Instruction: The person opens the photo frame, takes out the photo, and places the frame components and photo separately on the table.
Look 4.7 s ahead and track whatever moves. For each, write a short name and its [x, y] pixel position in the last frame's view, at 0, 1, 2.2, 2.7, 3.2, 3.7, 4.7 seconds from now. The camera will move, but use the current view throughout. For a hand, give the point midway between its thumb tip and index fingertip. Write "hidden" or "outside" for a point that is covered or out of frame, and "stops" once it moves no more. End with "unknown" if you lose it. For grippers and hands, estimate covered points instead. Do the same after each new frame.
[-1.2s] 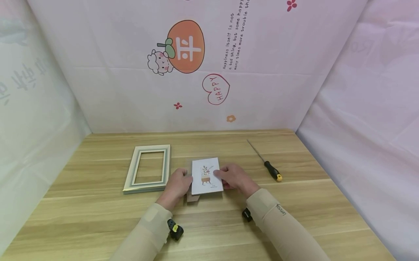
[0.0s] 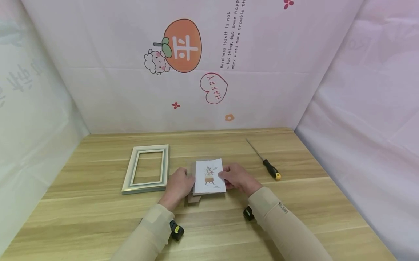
white photo with plant illustration: [209, 177] [213, 178] [222, 178] [225, 178] [231, 174] [230, 168] [210, 176]
left hand: [193, 174] [192, 175] [201, 184] [207, 193] [207, 194] [206, 193] [205, 189]
right hand: [223, 177] [226, 177] [236, 175] [239, 174] [244, 169] [243, 162] [224, 175]

